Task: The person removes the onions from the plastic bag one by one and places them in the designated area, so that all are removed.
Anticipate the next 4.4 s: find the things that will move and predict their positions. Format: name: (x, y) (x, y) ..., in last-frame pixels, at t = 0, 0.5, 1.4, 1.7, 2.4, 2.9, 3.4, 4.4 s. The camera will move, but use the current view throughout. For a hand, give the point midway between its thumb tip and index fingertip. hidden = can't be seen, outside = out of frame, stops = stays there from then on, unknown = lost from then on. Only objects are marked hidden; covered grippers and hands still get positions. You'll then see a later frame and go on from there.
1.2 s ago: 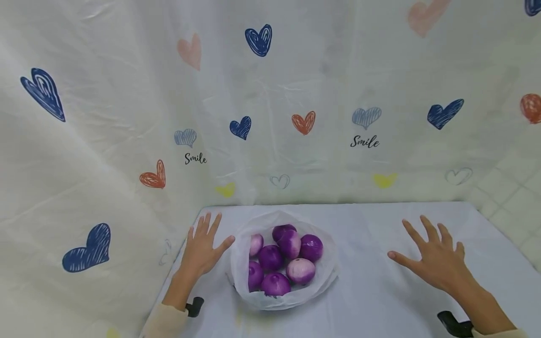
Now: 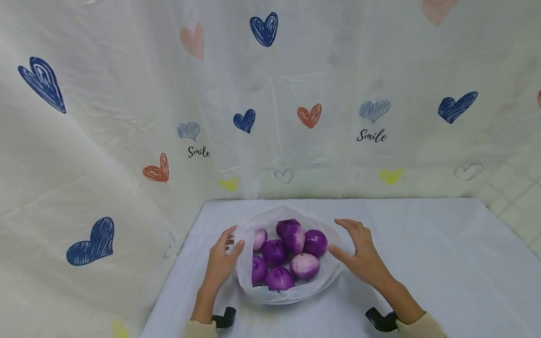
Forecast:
pale purple onion: (305, 267) (305, 267) (304, 266) (304, 267) (304, 265) (308, 261) (315, 251) (338, 229)
right hand: (339, 235) (314, 243) (308, 262) (307, 265) (307, 265) (311, 262) (320, 251) (344, 230)

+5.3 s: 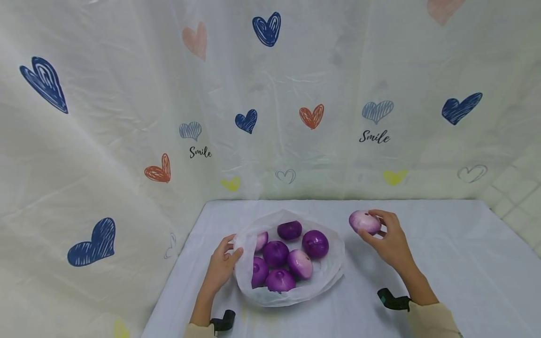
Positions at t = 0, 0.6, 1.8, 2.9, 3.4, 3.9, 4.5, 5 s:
pale purple onion: (365, 223) (371, 230) (370, 233) stops
right hand: (372, 223) (378, 231) (377, 233) (358, 222) (327, 239) (307, 260) (303, 265) (303, 265)

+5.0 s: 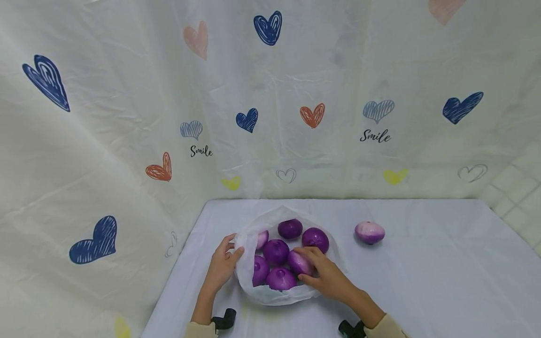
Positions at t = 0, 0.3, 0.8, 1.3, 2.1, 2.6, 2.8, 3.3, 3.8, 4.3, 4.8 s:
purple and white onion: (301, 263) (301, 263) (303, 260) (312, 246) (346, 223) (366, 215) (374, 214) (387, 214) (393, 217) (396, 222) (400, 225)
right hand: (303, 264) (304, 264) (306, 262) (316, 249) (352, 222) (373, 215) (382, 213) (394, 211) (402, 213) (405, 218) (408, 222)

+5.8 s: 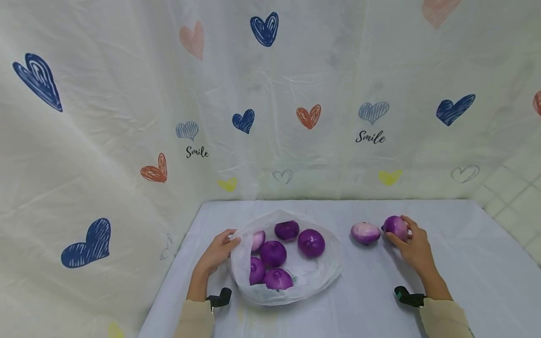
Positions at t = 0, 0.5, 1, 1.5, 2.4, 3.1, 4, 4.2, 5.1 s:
purple and white onion: (396, 229) (383, 223) stops
dark purple onion: (311, 243) (311, 243) (311, 243) (311, 243) (308, 245) (304, 247) (321, 232) (329, 229) (376, 213)
right hand: (404, 225) (406, 224) (400, 214) (345, 223) (311, 246) (307, 249) (325, 235) (334, 231) (382, 213)

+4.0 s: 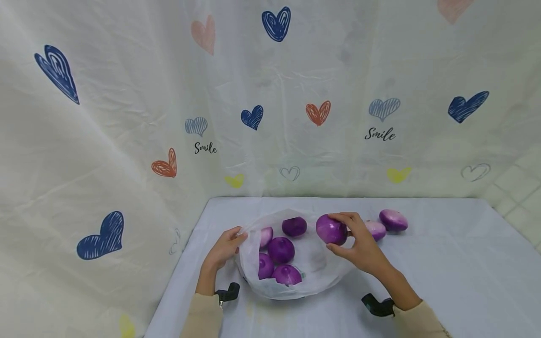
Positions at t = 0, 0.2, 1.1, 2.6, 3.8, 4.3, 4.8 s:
dark purple onion: (331, 229) (340, 226) (387, 210) (423, 221) (425, 234) stops
right hand: (336, 232) (344, 228) (393, 211) (429, 217) (433, 229) stops

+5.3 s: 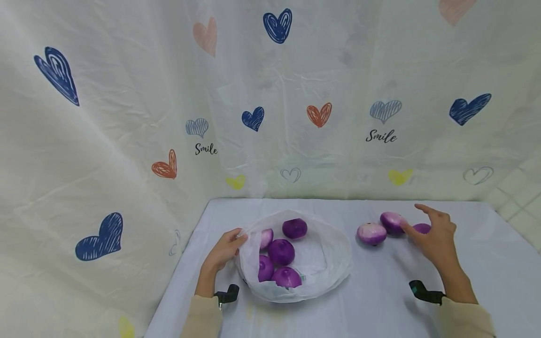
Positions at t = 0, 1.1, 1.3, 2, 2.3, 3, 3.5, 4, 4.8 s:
dark purple onion: (287, 278) (287, 278) (287, 278) (286, 280) (286, 281) (289, 278) (292, 271) (302, 263) (321, 252)
right hand: (419, 215) (312, 253) (300, 263) (288, 283) (290, 284) (294, 279) (298, 273) (307, 265) (326, 253)

